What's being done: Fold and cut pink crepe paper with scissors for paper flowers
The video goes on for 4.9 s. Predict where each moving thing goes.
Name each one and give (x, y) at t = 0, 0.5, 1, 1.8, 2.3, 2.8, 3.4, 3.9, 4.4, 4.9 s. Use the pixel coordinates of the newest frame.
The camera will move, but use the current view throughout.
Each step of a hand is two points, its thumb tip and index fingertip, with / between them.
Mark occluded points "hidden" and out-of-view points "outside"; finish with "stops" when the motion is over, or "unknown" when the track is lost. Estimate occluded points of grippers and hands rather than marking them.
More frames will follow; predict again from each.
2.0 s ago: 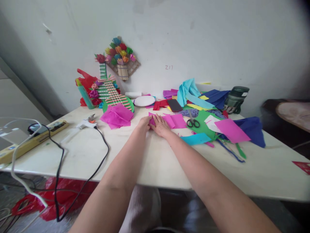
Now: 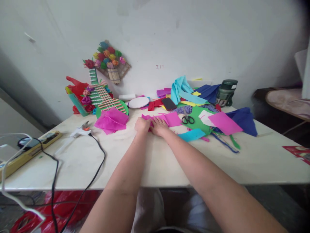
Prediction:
right hand: (148, 125)/(152, 120) (150, 126)/(152, 119) (149, 125)/(151, 119) (150, 125)/(152, 119) (150, 126)/(152, 120) (149, 127)/(153, 119) (154, 121)/(156, 116) (153, 120)/(151, 114) (152, 122)/(149, 120) (151, 125)/(150, 121)

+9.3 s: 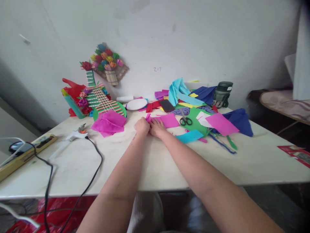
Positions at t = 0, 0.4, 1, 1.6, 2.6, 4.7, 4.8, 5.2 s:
pink crepe paper strip: (163, 120) (163, 120) (162, 119) (160, 121) (159, 121) (150, 118) (149, 118) (147, 118)
black-handled scissors: (185, 120) (185, 120) (185, 120) hidden (178, 114) (167, 109) (165, 112) (161, 121)
right hand: (149, 127)/(149, 122) (148, 127)/(149, 122) (152, 124)/(153, 121) (181, 117)/(183, 116) (180, 115)/(181, 114) (168, 114)/(170, 111) (164, 115)/(166, 113) (159, 121)/(163, 125)

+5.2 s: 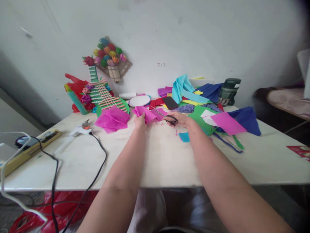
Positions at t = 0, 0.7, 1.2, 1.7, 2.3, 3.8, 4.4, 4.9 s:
black-handled scissors: (166, 118) (165, 123) (161, 121) (159, 120) stops
right hand: (163, 118)/(167, 123) (161, 122)/(162, 127) (157, 121)/(158, 125) (155, 120)/(157, 125) stops

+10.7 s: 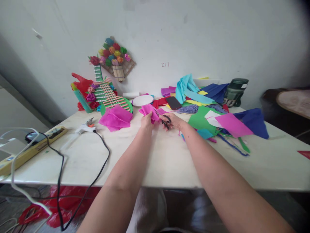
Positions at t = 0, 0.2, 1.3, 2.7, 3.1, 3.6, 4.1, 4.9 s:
left hand: (152, 111)/(151, 111) (152, 111)/(152, 112) (153, 112)/(152, 112) (154, 112)/(154, 112) (154, 112)/(154, 112) (156, 112)/(156, 112) stops

